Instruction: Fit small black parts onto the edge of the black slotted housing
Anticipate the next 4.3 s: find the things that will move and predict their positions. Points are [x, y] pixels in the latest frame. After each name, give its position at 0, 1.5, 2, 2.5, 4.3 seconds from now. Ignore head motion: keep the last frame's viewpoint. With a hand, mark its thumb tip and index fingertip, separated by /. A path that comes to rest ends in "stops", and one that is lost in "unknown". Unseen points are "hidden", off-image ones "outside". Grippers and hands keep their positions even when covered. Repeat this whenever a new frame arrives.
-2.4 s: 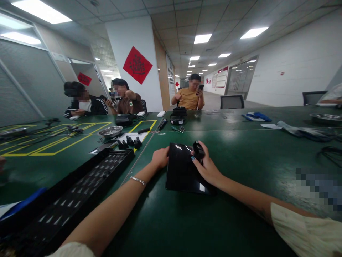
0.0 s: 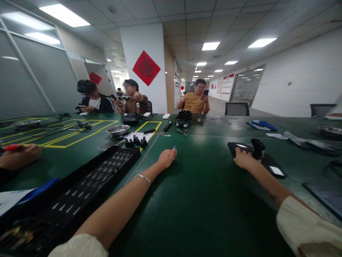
glossy black slotted housing: [258, 158] hidden [273, 158] [273, 158] [273, 155]
small black hinge bracket: [258, 148] hidden [287, 136] [262, 133] [174, 184]

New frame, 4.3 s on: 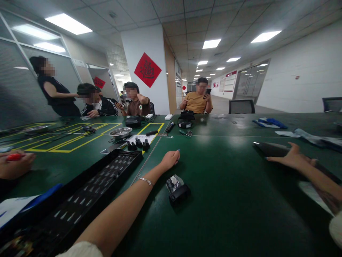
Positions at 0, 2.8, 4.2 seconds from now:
glossy black slotted housing: [286, 156] [218, 195] [218, 195]
small black hinge bracket: [177, 188] [177, 188] [195, 177]
right hand: [269, 149]/[291, 143] [251, 143]/[242, 150] [194, 164]/[188, 158]

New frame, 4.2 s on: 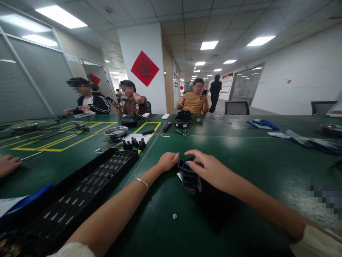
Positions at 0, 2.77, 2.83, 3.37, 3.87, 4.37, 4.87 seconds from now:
glossy black slotted housing: [214, 199] hidden [217, 168] [217, 168] [215, 168] stops
small silver screw: [175, 216] [175, 216] [175, 216] [182, 188] [186, 170] [189, 156] [195, 162]
left hand: [179, 154]/[175, 164] [188, 220]/[174, 214] [186, 221]/[173, 214] [176, 221]/[176, 218] [199, 164]/[199, 167] [191, 153]/[191, 156] [198, 161]/[196, 161]

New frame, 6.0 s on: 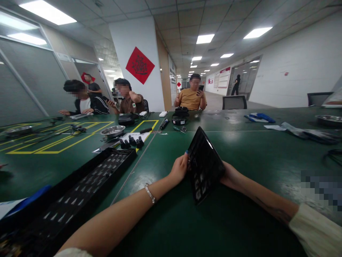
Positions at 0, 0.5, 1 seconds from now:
glossy black slotted housing: [204, 164] [198, 167] [194, 166]

